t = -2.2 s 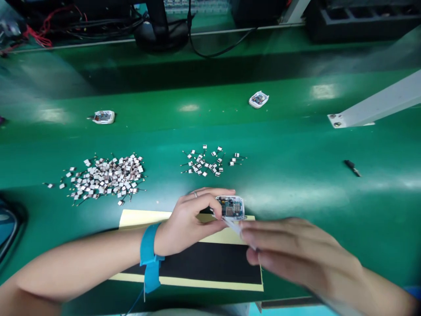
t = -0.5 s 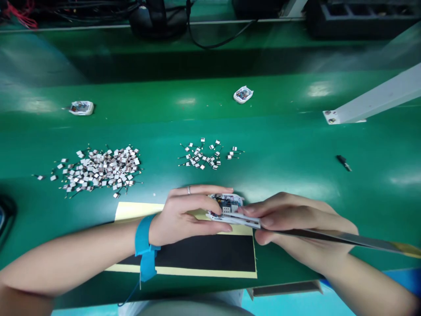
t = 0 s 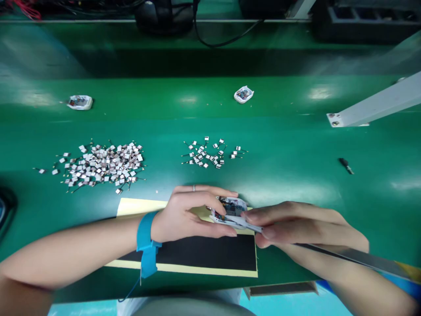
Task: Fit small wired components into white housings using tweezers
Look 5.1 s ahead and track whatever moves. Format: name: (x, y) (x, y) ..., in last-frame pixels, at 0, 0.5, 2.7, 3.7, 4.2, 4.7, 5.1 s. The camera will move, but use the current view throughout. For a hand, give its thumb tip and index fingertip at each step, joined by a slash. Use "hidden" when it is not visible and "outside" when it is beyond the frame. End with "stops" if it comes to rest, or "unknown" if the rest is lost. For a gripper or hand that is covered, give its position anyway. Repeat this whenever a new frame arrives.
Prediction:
metal tweezers with white tips: (322, 248) (322, 254) (274, 246) (243, 226) (257, 219) (305, 188) (302, 201)
white housing with circuit board: (230, 211) (230, 213) (150, 113) (134, 100) stops
white housing with circuit board: (243, 94) (243, 94) (243, 94) (211, 95) (226, 129) (224, 185) (227, 192)
left hand: (233, 237)/(225, 218) (235, 239)/(231, 213) (154, 130)/(142, 129) (220, 93)/(215, 82) (236, 152)/(249, 103) (222, 198)/(229, 170) (225, 201)/(233, 181)
right hand: (268, 239)/(265, 238) (269, 240)/(263, 242) (229, 254)/(235, 256) (236, 253)/(233, 237) (251, 247)/(246, 233) (259, 200)/(268, 193) (254, 204)/(262, 200)

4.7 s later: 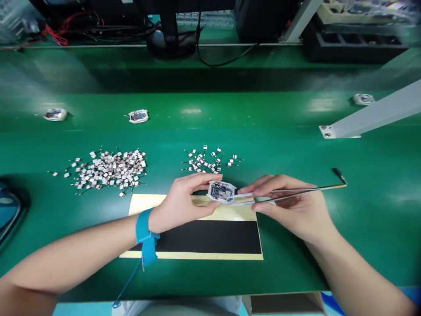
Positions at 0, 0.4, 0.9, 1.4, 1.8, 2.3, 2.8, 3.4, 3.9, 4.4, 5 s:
metal tweezers with white tips: (289, 194) (288, 205) (297, 229) (299, 225) (296, 227) (298, 224) (299, 220) (301, 231) (301, 229) (301, 243) (306, 242)
white housing with circuit board: (222, 191) (224, 197) (225, 202) (228, 204) (229, 206) (228, 205) (227, 206) (228, 208) (225, 205) (225, 209) (225, 210)
left hand: (218, 202)/(225, 177) (221, 205)/(228, 186) (220, 212)/(222, 210) (223, 220)/(220, 217) (224, 224)/(222, 219) (216, 220)/(225, 222) (217, 224)/(225, 224) (217, 227)/(226, 227) (221, 227)/(222, 215) (225, 229)/(220, 214) (225, 231)/(219, 213)
right hand: (250, 205)/(257, 197) (246, 209)/(252, 204) (255, 226)/(263, 217) (249, 224)/(254, 218) (253, 227)/(263, 217) (252, 225)/(261, 219) (252, 227)/(264, 222) (251, 230)/(257, 228) (254, 229)/(263, 223) (259, 236)/(259, 240) (262, 232)/(256, 235)

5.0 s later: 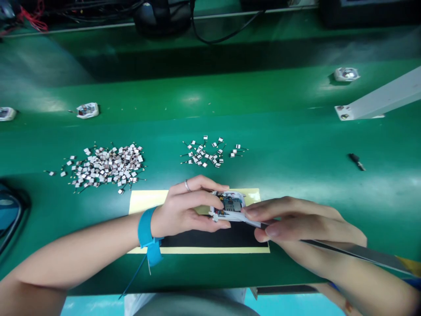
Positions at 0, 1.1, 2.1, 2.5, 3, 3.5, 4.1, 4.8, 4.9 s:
metal tweezers with white tips: (326, 245) (327, 244) (326, 246) (335, 231) (343, 182) (314, 170) (317, 128) (310, 73) (309, 64)
white housing with circuit board: (228, 205) (228, 206) (227, 208) (227, 198) hidden (144, 105) (107, 102) stops
white housing with circuit board: (347, 75) (347, 75) (347, 75) (347, 75) (347, 75) (347, 75) (347, 75) (266, 71) (258, 71)
yellow sheet with black adhesive strip: (198, 222) (198, 222) (198, 222) (198, 222) (198, 222) (198, 222) (198, 218) (207, 210) (207, 216)
left hand: (229, 229)/(221, 210) (228, 229)/(222, 209) (226, 232)/(220, 216) (227, 217)/(222, 200) (196, 206)/(193, 194) (151, 106)/(148, 105) (217, 262)/(241, 249) (214, 235)/(229, 230) (203, 210)/(213, 200)
right hand: (270, 230)/(265, 237) (265, 232)/(267, 240) (262, 233)/(264, 239) (270, 222)/(289, 219) (308, 177)/(325, 177) (291, 169)/(289, 163) (307, 101)/(290, 115) unknown

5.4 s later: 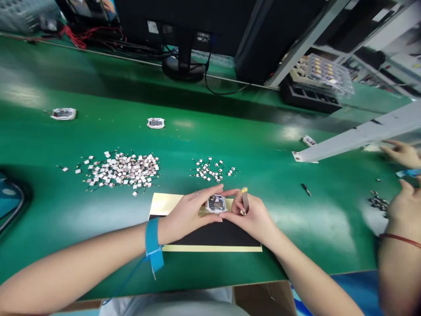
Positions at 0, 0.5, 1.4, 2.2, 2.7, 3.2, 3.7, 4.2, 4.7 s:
metal tweezers with white tips: (245, 201) (258, 195) (258, 219) (263, 218) (268, 227) (265, 219) (265, 216) (271, 220) (273, 226)
left hand: (222, 219)/(223, 186) (212, 211)/(219, 188) (219, 215)/(222, 193) (221, 217)/(224, 199) (221, 213)/(215, 210) (222, 216)/(211, 213) (219, 216)/(214, 217) (222, 222)/(218, 214) (224, 224)/(219, 211)
right hand: (220, 211)/(242, 213) (262, 176)/(248, 199) (233, 210)/(231, 207) (232, 220)/(232, 210) (233, 228)/(237, 212) (231, 218)/(237, 207) (231, 223)/(237, 210) (237, 225)/(242, 215) (239, 225)/(238, 222)

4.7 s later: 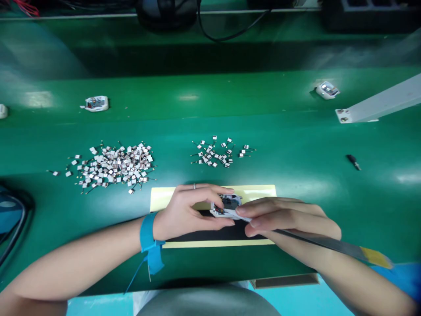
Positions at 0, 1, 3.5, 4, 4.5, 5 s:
metal tweezers with white tips: (309, 239) (309, 240) (318, 244) (249, 225) (285, 184) (246, 203)
white housing with circuit board: (226, 206) (227, 207) (141, 104) (113, 106) stops
left hand: (233, 226)/(225, 211) (232, 228)/(224, 215) (163, 116)/(159, 116) (146, 132)/(152, 122) (153, 150)/(150, 153) (159, 143)/(157, 130)
right hand: (254, 229)/(252, 231) (255, 230)/(251, 232) (258, 229)/(264, 233) (236, 212)/(238, 228) (275, 186)/(276, 204) (234, 211)/(241, 220)

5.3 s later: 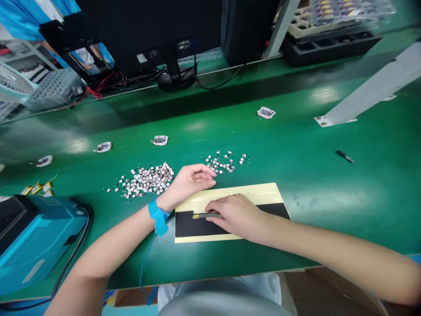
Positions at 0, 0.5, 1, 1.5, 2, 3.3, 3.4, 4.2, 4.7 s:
metal tweezers with white tips: (212, 215) (212, 224) (212, 226) (215, 220) (231, 181) (230, 179) (230, 179) (234, 172) (237, 170)
small wired component: (214, 179) (217, 191) (216, 189) (214, 188) (215, 188) (215, 189) (215, 190) (215, 188) (220, 184)
left hand: (218, 184)/(215, 178) (217, 192)/(219, 192) (215, 190)/(217, 192) (214, 191)/(215, 187) (216, 190)/(216, 187) (214, 191)/(216, 187) (214, 192)/(217, 187) (216, 193)/(215, 183) (216, 192)/(219, 181)
right hand: (211, 218)/(211, 215) (221, 214)/(213, 211) (225, 214)/(216, 214) (224, 216)/(217, 214) (218, 194)/(220, 197) (214, 189)/(218, 194) (214, 190)/(218, 194) (216, 187)/(230, 190) (219, 184)/(225, 184)

